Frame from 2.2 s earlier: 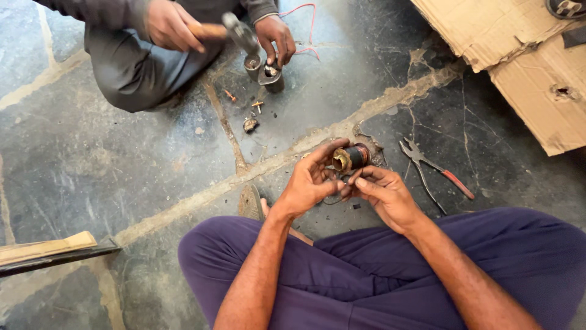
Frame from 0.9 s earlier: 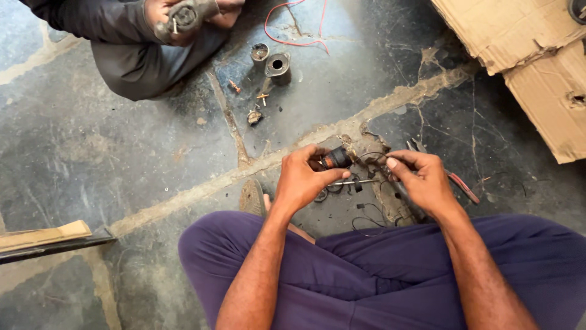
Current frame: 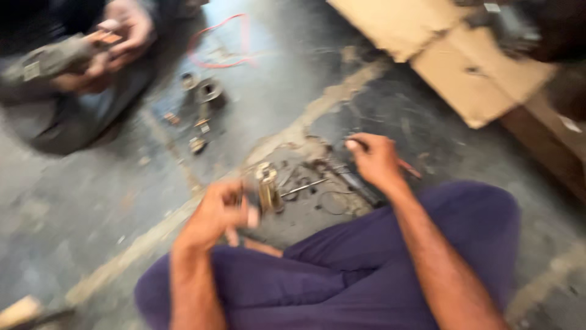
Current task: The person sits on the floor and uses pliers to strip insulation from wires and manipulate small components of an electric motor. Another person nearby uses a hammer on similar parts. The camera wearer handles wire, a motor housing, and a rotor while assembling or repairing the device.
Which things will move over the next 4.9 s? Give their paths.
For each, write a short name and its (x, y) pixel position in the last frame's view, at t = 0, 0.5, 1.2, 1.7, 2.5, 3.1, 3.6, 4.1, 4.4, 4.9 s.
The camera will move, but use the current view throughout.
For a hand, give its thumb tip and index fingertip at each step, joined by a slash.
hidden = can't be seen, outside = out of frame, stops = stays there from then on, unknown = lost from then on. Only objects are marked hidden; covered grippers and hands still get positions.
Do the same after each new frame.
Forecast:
copper coil spool: (260, 196) (235, 198) (260, 177) (252, 194) (227, 205) (257, 174) (255, 175) (265, 192) (217, 159) (195, 173)
thin dark winding wire: (342, 145) (317, 133) (286, 170) (316, 142) (296, 153) (277, 163) (283, 168) (310, 158) (295, 162) (299, 164)
left hand: (253, 215)/(259, 197) (242, 213)/(226, 199) (268, 191)/(249, 171) (248, 194)/(240, 186) (210, 177)/(218, 184) (254, 162)/(242, 171) (243, 158)/(246, 169) (253, 166)/(257, 175) (209, 150)/(225, 161) (190, 161)/(208, 168)
right hand: (349, 144)/(349, 139) (317, 153)/(335, 115) (292, 192)/(288, 170) (330, 150)/(321, 142) (399, 112)/(400, 108) (295, 187)/(294, 156) (301, 184)/(289, 168) (328, 163)/(320, 150) (337, 163)/(328, 150) (359, 145)/(358, 141)

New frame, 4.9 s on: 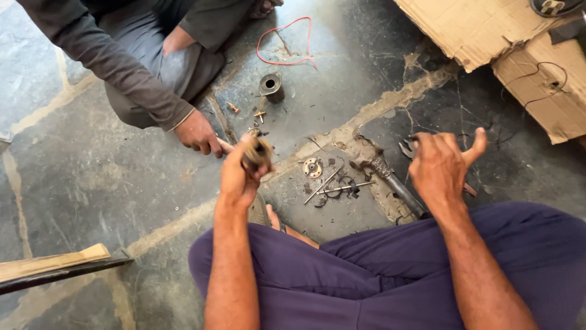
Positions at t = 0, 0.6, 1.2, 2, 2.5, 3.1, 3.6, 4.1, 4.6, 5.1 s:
copper coil spool: (255, 154) (301, 164) (302, 167) (318, 194) (289, 149) (328, 183) (275, 145) (269, 139) (272, 144) (223, 143)
thin dark winding wire: (353, 160) hidden hidden (394, 146) (374, 157) (349, 170) (328, 157) (364, 147) (373, 140) (333, 142)
left hand: (254, 142)/(267, 151) (295, 147)/(285, 157) (295, 150)/(304, 164) (308, 163)/(306, 177) (268, 136)/(279, 152) (324, 156)/(316, 169) (265, 136)/(274, 143) (261, 134)/(268, 142) (259, 133)/(262, 142) (206, 138)/(215, 139)
right hand: (420, 149)/(419, 145) (375, 173)/(369, 143) (359, 189)/(348, 185) (439, 143)/(432, 148) (426, 160)/(432, 124) (362, 172)/(354, 169) (370, 172)/(364, 171) (409, 151)/(403, 151) (437, 134)/(432, 137) (414, 140)/(413, 141)

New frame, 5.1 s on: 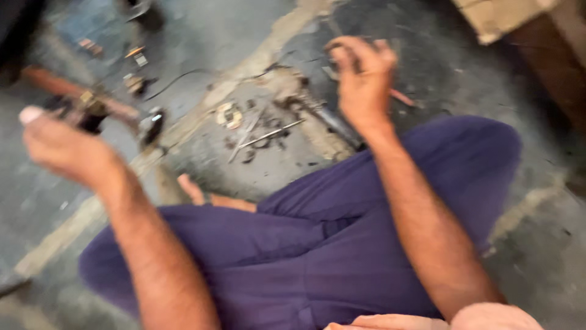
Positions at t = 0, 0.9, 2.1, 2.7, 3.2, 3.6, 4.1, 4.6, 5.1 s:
copper coil spool: (87, 110) (165, 117) (158, 147) stops
thin dark winding wire: (238, 75) (492, 128) (243, 122) (249, 88) (214, 109) (231, 122) (222, 122) (253, 118) (263, 123)
left hand: (47, 110)/(68, 108) (166, 109)/(145, 109) (230, 141)/(241, 131) (225, 110)/(224, 95) (194, 100)/(206, 95) (194, 104)/(211, 83) (204, 102)/(214, 91) (244, 116)/(249, 108) (261, 138)/(264, 125)
right hand: (334, 51)/(333, 52) (552, 205)/(563, 207) (262, 122)/(265, 101) (277, 90)/(266, 72) (254, 145)/(232, 126) (255, 133)/(244, 129) (246, 146)/(239, 133) (262, 122)/(260, 113) (272, 120)/(268, 111)

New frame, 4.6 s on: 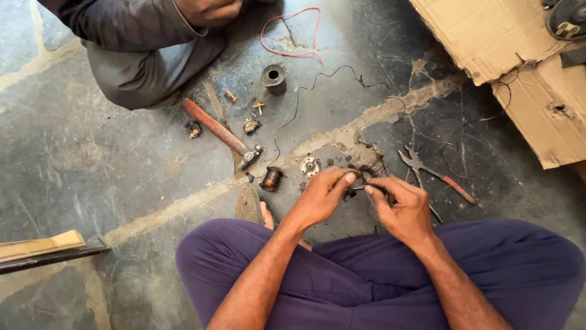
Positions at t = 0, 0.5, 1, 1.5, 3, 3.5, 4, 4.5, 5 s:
thin dark winding wire: (360, 182) (365, 188) (361, 170) (345, 173) (362, 182) (368, 176) (344, 179) (338, 173) (356, 176)
left hand: (352, 178)/(354, 173) (359, 198)/(362, 190) (346, 173)/(352, 169) (341, 173)/(353, 171) (361, 193)/(348, 186) (356, 187)/(353, 192) (339, 172)/(352, 175) (311, 153)/(323, 168) (344, 164)/(330, 174)
right hand: (369, 187)/(370, 180) (374, 188)/(373, 181) (378, 180)/(377, 158) (358, 202)/(349, 174) (373, 186)/(367, 179) (379, 179)/(379, 172) (351, 204)/(347, 184) (357, 195)/(360, 165) (379, 181)/(378, 173)

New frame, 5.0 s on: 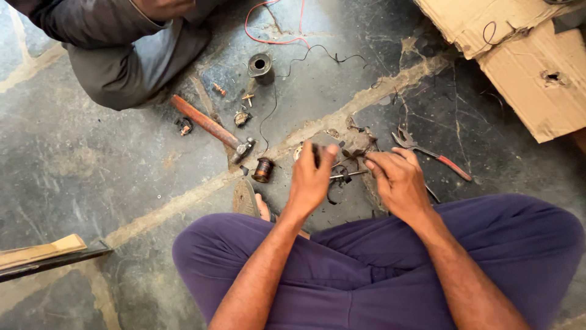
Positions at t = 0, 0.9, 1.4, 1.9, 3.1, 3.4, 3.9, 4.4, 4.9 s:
thin dark winding wire: (348, 159) (365, 149) (362, 139) (418, 92) (332, 162) (324, 158) (343, 154) (362, 155) (324, 167)
left hand: (334, 149)/(322, 160) (346, 162)/(326, 162) (344, 159)/(320, 170) (338, 151)/(327, 155) (328, 148)/(326, 154) (315, 143)/(321, 135) (330, 146)/(332, 145) (358, 166)/(351, 169) (326, 149)/(316, 155)
right hand: (371, 163)/(370, 156) (384, 150)/(397, 146) (390, 153)/(398, 149) (511, 161)/(528, 157) (340, 187)/(331, 169) (339, 179)/(336, 169) (358, 163)/(360, 155) (373, 156)/(366, 150) (337, 196)/(330, 186)

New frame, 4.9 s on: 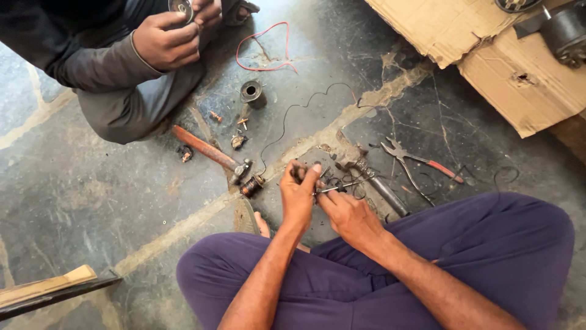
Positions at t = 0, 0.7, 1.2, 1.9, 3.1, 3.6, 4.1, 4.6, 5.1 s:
thin dark winding wire: (316, 183) (319, 172) (338, 184) (336, 170) (347, 162) (317, 173) (346, 172) (338, 176) (324, 171)
left hand: (315, 166)/(307, 172) (293, 156)/(300, 152) (335, 205)/(313, 181) (332, 183)/(324, 178) (330, 171)/(325, 184) (289, 159)/(289, 164) (342, 182)/(331, 183) (332, 175)/(327, 183) (310, 165)/(306, 172)
right hand: (331, 210)/(323, 201) (341, 198)/(328, 181) (445, 140)/(442, 122) (348, 186)/(350, 166) (378, 158)/(381, 154) (331, 213)/(333, 206) (362, 187)/(360, 178) (350, 188)/(355, 174) (331, 211)/(324, 196)

